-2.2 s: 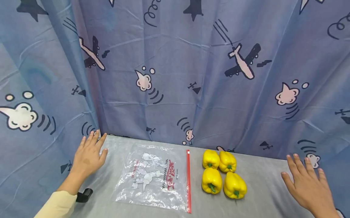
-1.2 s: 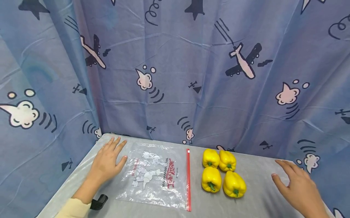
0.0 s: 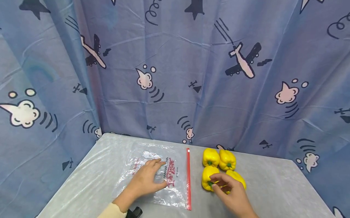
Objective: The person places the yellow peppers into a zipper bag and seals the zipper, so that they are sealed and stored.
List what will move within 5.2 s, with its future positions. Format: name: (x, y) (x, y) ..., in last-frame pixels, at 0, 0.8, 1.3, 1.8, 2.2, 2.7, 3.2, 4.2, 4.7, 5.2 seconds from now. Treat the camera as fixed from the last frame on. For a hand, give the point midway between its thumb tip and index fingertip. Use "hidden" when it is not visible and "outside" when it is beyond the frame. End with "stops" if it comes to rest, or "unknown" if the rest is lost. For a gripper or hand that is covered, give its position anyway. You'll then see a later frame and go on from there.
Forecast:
left hand: (173, 172) (179, 183) (179, 185) (179, 186) (178, 186) (179, 186) (178, 184) (182, 179) (183, 178) (181, 171)
right hand: (216, 180) (197, 189) (196, 187) (195, 185) (193, 183) (191, 183) (191, 181) (187, 177) (184, 178) (185, 174)

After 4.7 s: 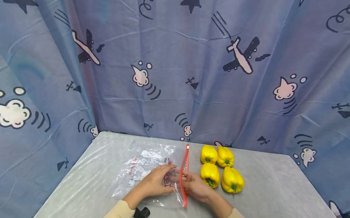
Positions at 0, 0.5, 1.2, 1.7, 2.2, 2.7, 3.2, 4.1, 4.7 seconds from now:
left hand: (181, 177) (179, 170) (176, 168) stops
right hand: (182, 176) (183, 172) (188, 172) (196, 171) (221, 166) (240, 167) (240, 172) (237, 174) (240, 172)

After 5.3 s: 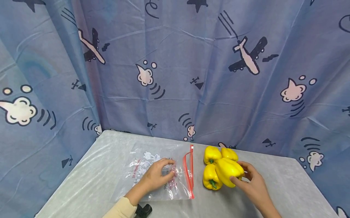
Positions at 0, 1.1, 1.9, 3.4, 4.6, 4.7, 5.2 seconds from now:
yellow bell pepper: (229, 173) (201, 169) (189, 172) (176, 181) (172, 181) stops
right hand: (238, 167) (212, 164) (201, 165) (188, 173) (194, 171) (196, 171) (211, 166)

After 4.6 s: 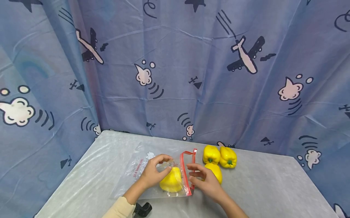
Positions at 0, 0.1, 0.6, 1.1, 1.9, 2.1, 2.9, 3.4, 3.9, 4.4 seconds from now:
yellow bell pepper: (214, 173) (214, 173) (214, 173) (214, 173) (211, 175) (212, 175) (212, 176) (209, 176) (199, 179) (192, 180)
right hand: (193, 171) (195, 170) (210, 165) (216, 164) (217, 169) (217, 169) (217, 169) (214, 169) (207, 174) (201, 174)

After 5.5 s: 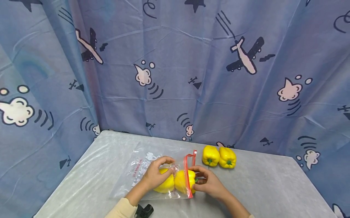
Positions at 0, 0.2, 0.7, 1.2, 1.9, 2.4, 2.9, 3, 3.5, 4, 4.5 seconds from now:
yellow bell pepper: (185, 182) (184, 181) (180, 179) (178, 179) (175, 180) stops
right hand: (195, 176) (195, 176) (193, 175) (192, 175) (191, 176) (191, 176) (197, 169) (199, 168) (217, 156) (231, 150) (233, 150)

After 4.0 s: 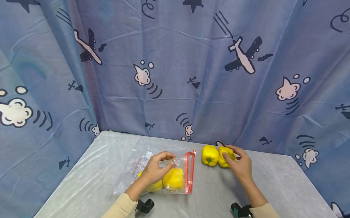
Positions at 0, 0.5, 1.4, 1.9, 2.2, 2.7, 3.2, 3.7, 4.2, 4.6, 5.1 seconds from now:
yellow bell pepper: (226, 157) (226, 157) (228, 156) (230, 156) (225, 158) (205, 166) (194, 167) (190, 165) (187, 164) (184, 163) (182, 163)
right hand: (230, 150) (232, 149) (236, 151) (239, 152) (234, 153) (215, 162) (202, 163) (198, 162) (198, 161) (197, 161) (195, 162)

